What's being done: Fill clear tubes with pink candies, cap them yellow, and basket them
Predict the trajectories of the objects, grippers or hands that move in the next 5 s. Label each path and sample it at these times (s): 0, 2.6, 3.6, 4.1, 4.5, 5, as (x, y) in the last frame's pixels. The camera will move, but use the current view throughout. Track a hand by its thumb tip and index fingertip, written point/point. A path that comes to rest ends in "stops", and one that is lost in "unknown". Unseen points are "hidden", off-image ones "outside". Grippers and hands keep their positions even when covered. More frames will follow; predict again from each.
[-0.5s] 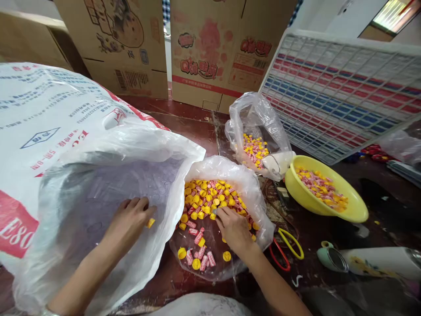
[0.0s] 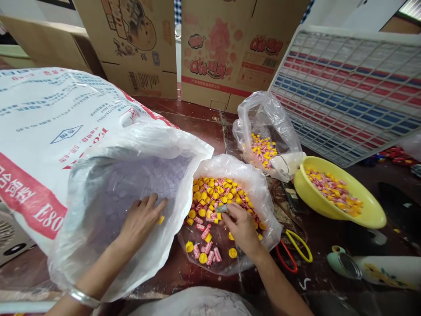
clear plastic tube: hidden hidden hidden (157, 208) (178, 245) (182, 256)
yellow cap with pink candy: hidden hidden hidden (227, 207) (186, 223) (182, 240)
left hand: (150, 209)/(163, 204) (70, 302)/(89, 280) (166, 196)/(172, 189) (168, 211)/(165, 204) (190, 250)/(194, 239) (186, 248)/(189, 247)
right hand: (223, 213)/(225, 221) (236, 212)/(236, 212) (222, 214)/(218, 216) (223, 211)/(228, 213) (192, 222)/(187, 214) (172, 286)/(177, 234)

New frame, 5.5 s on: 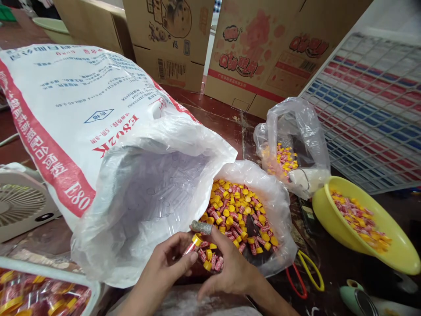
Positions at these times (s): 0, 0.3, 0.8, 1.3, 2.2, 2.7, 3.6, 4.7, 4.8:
clear plastic tube: (189, 251) (192, 258) (191, 255) (169, 238) (186, 261) (200, 254) hidden hidden hidden
yellow cap with pink candy: (195, 242) (202, 251) (206, 249) (162, 227) (206, 256) (232, 231) hidden hidden hidden
left hand: (200, 250)/(200, 247) (194, 260)/(201, 249) (200, 264)/(205, 253) (173, 242)/(171, 220) (203, 265)/(203, 253) (207, 261)/(213, 249) unknown
right hand: (191, 300)/(193, 234) (206, 247)/(194, 245) (216, 241)/(200, 236) (214, 237)/(207, 243) (209, 248)/(223, 262) (232, 228)/(230, 223) (217, 240)/(220, 251) (238, 218)/(237, 221) (240, 218)/(240, 221)

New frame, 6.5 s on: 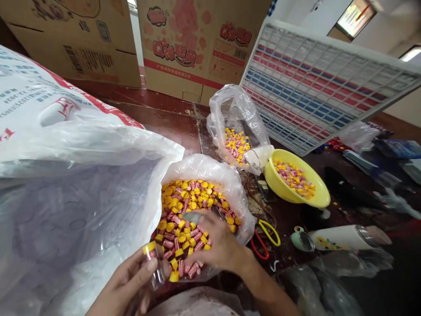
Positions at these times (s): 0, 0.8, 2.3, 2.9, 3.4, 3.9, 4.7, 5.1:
clear plastic tube: (155, 267) (109, 248) hidden hidden hidden hidden hidden hidden
clear plastic tube: (164, 266) (128, 280) hidden hidden hidden hidden hidden hidden
yellow cap with pink candy: (150, 250) (91, 244) hidden hidden hidden hidden hidden hidden
clear plastic tube: hidden hidden hidden (118, 292) (149, 305) (53, 315) (110, 241) (106, 236)
yellow cap with pink candy: hidden hidden hidden (206, 241) (163, 296) (59, 304) (116, 237) (112, 231)
left hand: (163, 256)/(164, 259) (113, 237)/(123, 236) (82, 298)/(113, 274) (123, 296)/(137, 272) (157, 306)/(175, 277) (70, 284)/(76, 273) (102, 238)/(124, 221) (114, 229)/(126, 223)
right hand: (183, 261)/(184, 226) (155, 276)/(171, 280) (212, 249)/(208, 247) (205, 240)/(207, 241) (155, 300)/(173, 281) (214, 229)/(216, 231) (191, 245)/(195, 238) (182, 241)/(183, 231)

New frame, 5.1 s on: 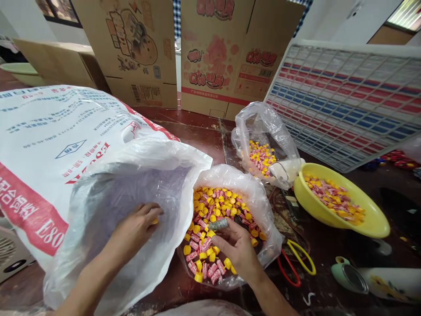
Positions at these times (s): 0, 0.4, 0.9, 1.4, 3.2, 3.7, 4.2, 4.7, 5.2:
clear plastic tube: (151, 224) (160, 270) (166, 255) (158, 225) hidden hidden hidden hidden hidden
yellow cap with pink candy: (155, 221) (166, 263) (167, 248) (161, 223) hidden hidden hidden hidden hidden
clear plastic tube: hidden (178, 278) (177, 253) (165, 221) hidden hidden hidden hidden hidden
yellow cap with pink candy: (210, 236) (185, 251) (180, 244) (169, 220) hidden hidden hidden hidden hidden
clear plastic tube: hidden hidden hidden hidden hidden hidden (146, 254) (169, 281) (179, 293)
yellow cap with pink candy: hidden hidden hidden hidden hidden hidden (209, 252) (191, 277) (191, 288)
left hand: (156, 220)/(164, 217) (187, 262)/(187, 267) (191, 252)/(186, 250) (161, 220)/(170, 221) unknown
right hand: (210, 237)/(211, 230) (184, 260)/(184, 246) (182, 295)/(185, 234) (233, 243)/(229, 241) (229, 235)/(230, 241) (229, 249)/(222, 246) (209, 251)/(210, 247) (188, 281)/(193, 267) (187, 286)/(201, 277)

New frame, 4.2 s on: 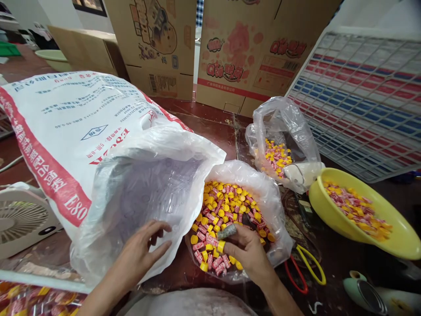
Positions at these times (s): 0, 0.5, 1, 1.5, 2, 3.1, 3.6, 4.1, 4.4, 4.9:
clear plastic tube: (158, 237) (179, 265) (186, 278) (159, 222) (152, 228) (176, 280) hidden hidden hidden hidden
yellow cap with pink candy: (218, 245) (200, 266) (198, 276) (163, 220) (155, 224) (180, 276) hidden hidden hidden hidden
yellow cap with pink candy: hidden hidden hidden hidden hidden hidden hidden hidden (223, 244) (204, 250)
left hand: (171, 237)/(170, 232) (187, 271)/(185, 264) (199, 284)/(198, 281) (155, 219)/(166, 210) (174, 224)/(170, 224) (196, 268)/(204, 258) unknown
right hand: (219, 244)/(219, 241) (198, 269)/(202, 256) (195, 273)/(208, 267) (240, 228)/(236, 224) (239, 235)/(240, 230) (198, 262)/(208, 261) (252, 235)/(253, 236) (235, 231)/(241, 236) (226, 241)/(223, 242) (202, 249)/(203, 242)

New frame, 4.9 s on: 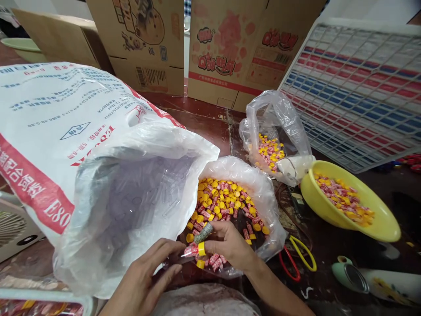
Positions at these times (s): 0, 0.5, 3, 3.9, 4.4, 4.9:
yellow cap with pink candy: (198, 250) (188, 259) hidden hidden hidden hidden
left hand: (182, 264)/(189, 255) (179, 265)/(184, 247) unknown
right hand: (196, 249)/(197, 241) (202, 256)/(210, 252) (263, 179)/(264, 170) (233, 211)/(234, 210) (242, 210)/(240, 214) (245, 233)/(243, 235)

